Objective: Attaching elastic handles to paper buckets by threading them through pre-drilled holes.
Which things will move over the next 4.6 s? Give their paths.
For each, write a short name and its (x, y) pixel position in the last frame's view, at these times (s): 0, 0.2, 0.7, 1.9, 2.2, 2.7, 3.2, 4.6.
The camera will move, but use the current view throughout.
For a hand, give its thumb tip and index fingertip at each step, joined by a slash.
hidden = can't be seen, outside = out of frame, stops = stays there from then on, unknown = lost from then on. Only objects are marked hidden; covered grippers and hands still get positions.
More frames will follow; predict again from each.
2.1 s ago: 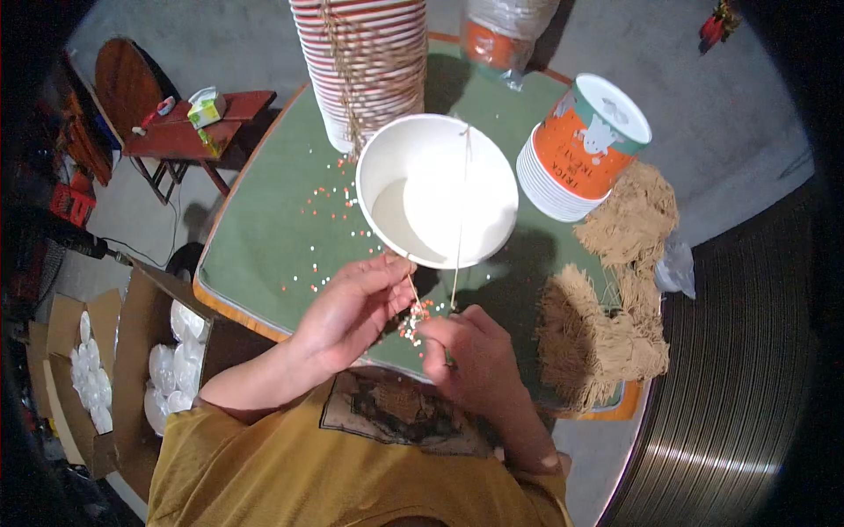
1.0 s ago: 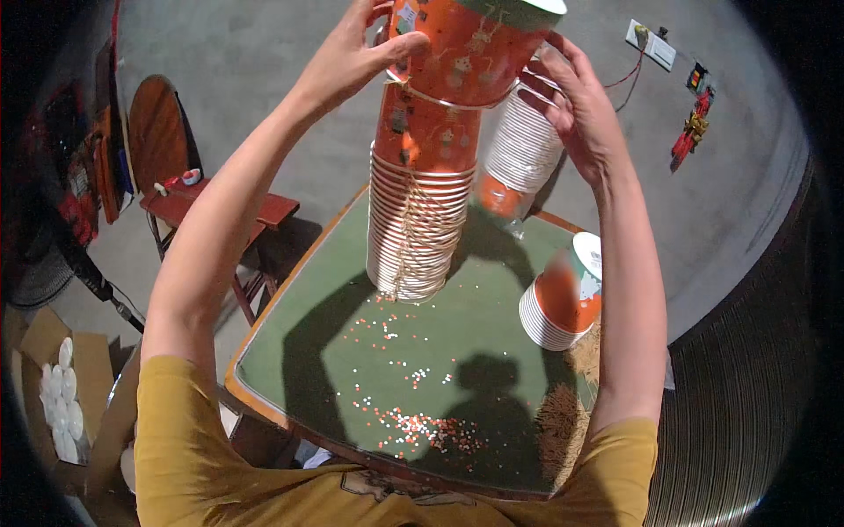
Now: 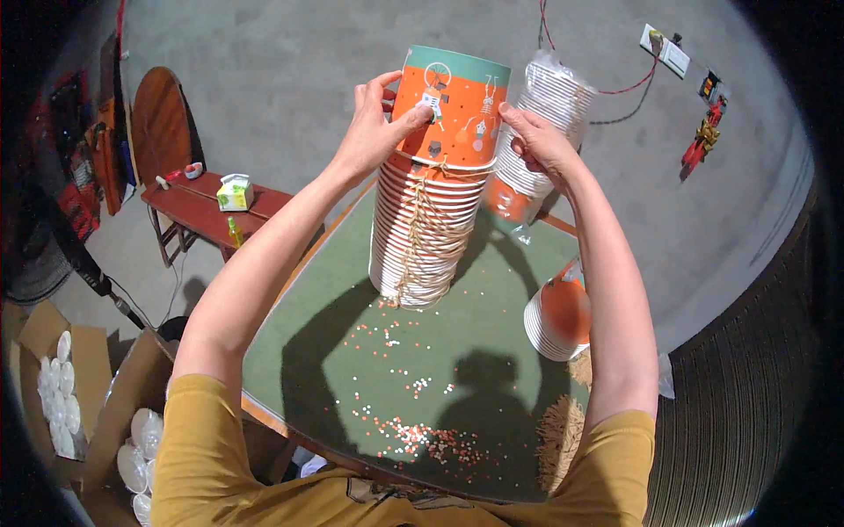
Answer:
orange paper bucket: (450, 108) (447, 109) (449, 113) (440, 137) stops
orange paper bucket: hidden hidden hidden hidden hidden (577, 320) (617, 292) (494, 364)
orange paper bucket: (567, 306) (567, 306) (567, 306) (595, 298) (602, 296) (612, 279) (672, 297) (625, 387)
short stack of orange paper buckets: (557, 324) (557, 324) (557, 324) (557, 324) (573, 323) (559, 338) (579, 324) (579, 324)
left hand: (427, 106)/(397, 75) (426, 111)/(394, 77) (420, 112)/(401, 78) (442, 286)/(446, 268) (522, 343)/(521, 327) (546, 300)/(538, 286) (622, 264)/(626, 268) (476, 412)/(486, 407)
right hand: (500, 103)/(504, 129) (493, 113)/(498, 137) (485, 137)/(488, 150) (586, 288)/(598, 275) (619, 277)/(628, 271) (640, 263)/(645, 260) (702, 329)/(707, 328) (566, 440)/(575, 431)

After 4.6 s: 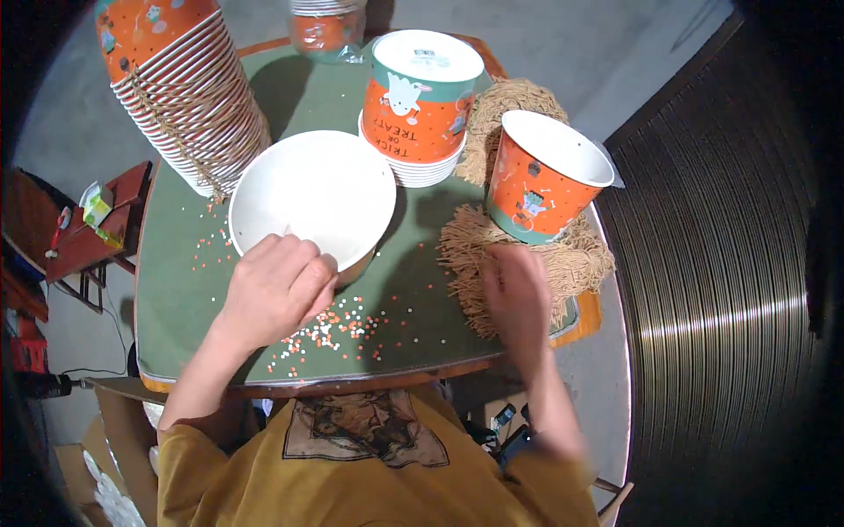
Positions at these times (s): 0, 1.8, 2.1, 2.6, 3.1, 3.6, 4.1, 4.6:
orange paper bucket: (313, 208) (286, 205) stops
tan string handle: hidden (364, 245) (362, 245) (361, 244) (350, 251) (359, 235) (354, 212) (367, 221)
left hand: (326, 278)/(324, 268) (319, 270)/(328, 237) (318, 270)/(326, 237) (317, 271)/(327, 238) (317, 239)/(329, 211) (334, 227)/(331, 217) (342, 226)/(343, 208) (362, 231)/(357, 230)
right hand: (489, 268)/(495, 252) (374, 260)/(383, 255) (372, 260)/(380, 255) (370, 262)/(378, 255) (356, 257)/(364, 249) (362, 238)/(371, 233) (353, 223)/(359, 222) (371, 220)/(369, 217)

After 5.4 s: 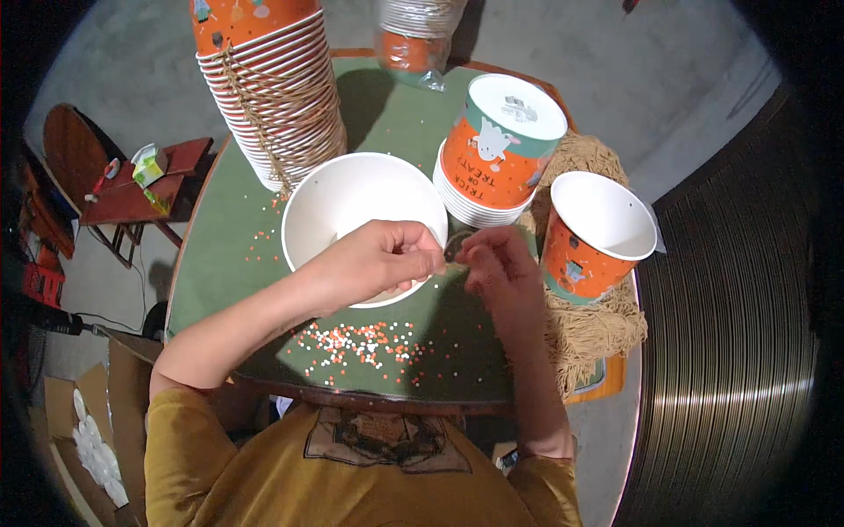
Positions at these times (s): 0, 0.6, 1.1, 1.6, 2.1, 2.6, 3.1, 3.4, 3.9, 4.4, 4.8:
tan string handle: (452, 258) (438, 254) (436, 256) (444, 264) (431, 258) (431, 264) (429, 269) (427, 266) (434, 266) stops
left hand: (439, 266)/(435, 275) (433, 251)/(435, 259) (425, 258)/(432, 246) (423, 260)/(428, 250) (420, 264)/(424, 249) unknown
right hand: (468, 249)/(466, 246) (434, 280)/(442, 266) (439, 288)/(439, 264) (471, 257)/(465, 244) (435, 264)/(445, 258) (431, 272)/(443, 266) (432, 275)/(443, 269) (425, 280)/(437, 273) (442, 262)/(446, 260) (437, 273)/(444, 260) (449, 270)/(450, 262)

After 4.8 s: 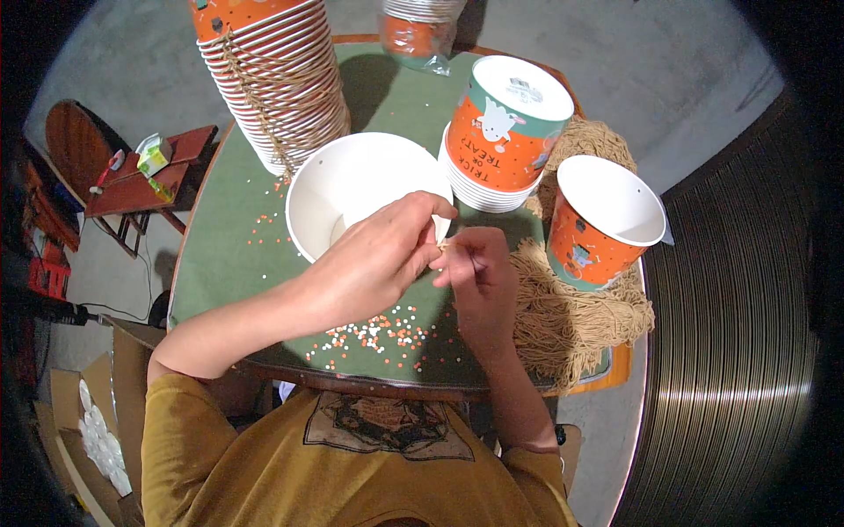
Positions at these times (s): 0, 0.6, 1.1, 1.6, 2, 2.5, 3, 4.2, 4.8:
orange paper bucket: (369, 203) (370, 204) (362, 199) (356, 202) (353, 202) (351, 192) (341, 191) (321, 212) (321, 212)
tan string handle: (443, 246) (426, 269) (380, 305) (367, 324) (364, 324) (347, 334) (384, 326) (423, 214) (402, 234)
left hand: (434, 251)/(444, 218) (422, 250)/(419, 237) (334, 273)/(339, 250) (365, 301)/(387, 314) (366, 283)/(387, 297) (345, 258)/(371, 265) (402, 271)/(392, 216) (400, 318)/(396, 329) (362, 321)/(350, 305)
right hand: (453, 251)/(454, 244) (426, 274)/(430, 281) (375, 339)/(360, 347) (361, 361)/(349, 366) (361, 367)/(354, 374) (349, 380)/(342, 380) (435, 387)/(425, 366) (476, 240)/(463, 228) (381, 311)/(391, 305)

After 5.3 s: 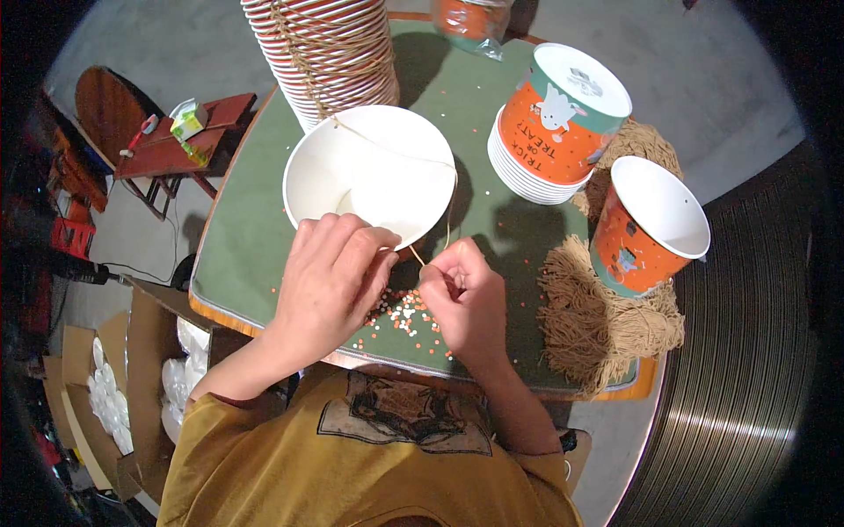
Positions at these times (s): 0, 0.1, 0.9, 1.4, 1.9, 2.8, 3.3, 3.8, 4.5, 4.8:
tan string handle: (452, 198) (453, 198) (439, 162) (436, 163) (443, 213) (447, 212) (432, 226) (432, 225) (433, 233) (434, 237)
left hand: (386, 260)/(389, 241) (388, 258)/(390, 240) (371, 220)/(374, 195) (395, 219)/(385, 220) (425, 215)/(425, 221) (437, 224)/(435, 232) (428, 223)/(436, 222) (423, 232)/(431, 220) (419, 239)/(422, 225) (413, 240)/(410, 229)
right hand: (421, 277)/(434, 277) (421, 277)/(434, 277) (415, 253)/(426, 256) (417, 254)/(426, 253) (461, 247)/(464, 229) (443, 250)/(459, 233) (428, 252)/(426, 239) (438, 251)/(448, 228) (435, 242)/(440, 239) (429, 248)/(434, 244)

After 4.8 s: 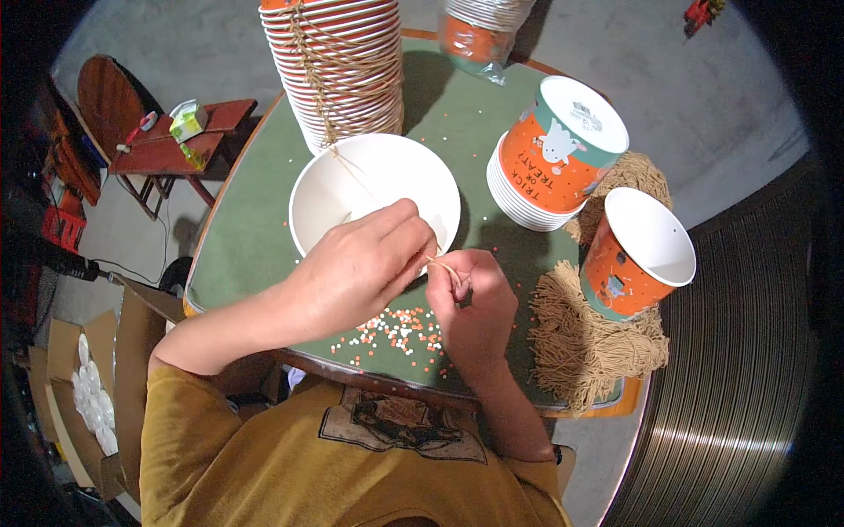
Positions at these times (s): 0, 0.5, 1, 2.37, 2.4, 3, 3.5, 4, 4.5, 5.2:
orange paper bucket: (374, 204) (374, 204) (374, 204) (374, 204) (374, 204) (374, 204) (376, 205) (396, 190) (374, 192) (417, 182)
tan string handle: (438, 262) (433, 265) (441, 260) (442, 260) (443, 261) (430, 268) (412, 243) (406, 246) (387, 229) (429, 225)
left hand: (418, 265)/(416, 255) (414, 262)/(415, 254) (425, 268)/(426, 249) (434, 274)/(440, 251) (435, 275)/(441, 251) (413, 274)/(422, 250) (400, 296)/(406, 277) (390, 289)/(392, 289) (393, 286)/(398, 293) (372, 242)/(377, 245)
right hand: (431, 272)/(437, 269) (425, 279)/(435, 272) (443, 265)/(443, 265) (445, 271)/(449, 266) (446, 270)/(450, 267) (432, 285)/(439, 286) (423, 303)/(433, 297) (397, 331)/(398, 323) (385, 333)/(379, 319) (396, 329)/(390, 308)

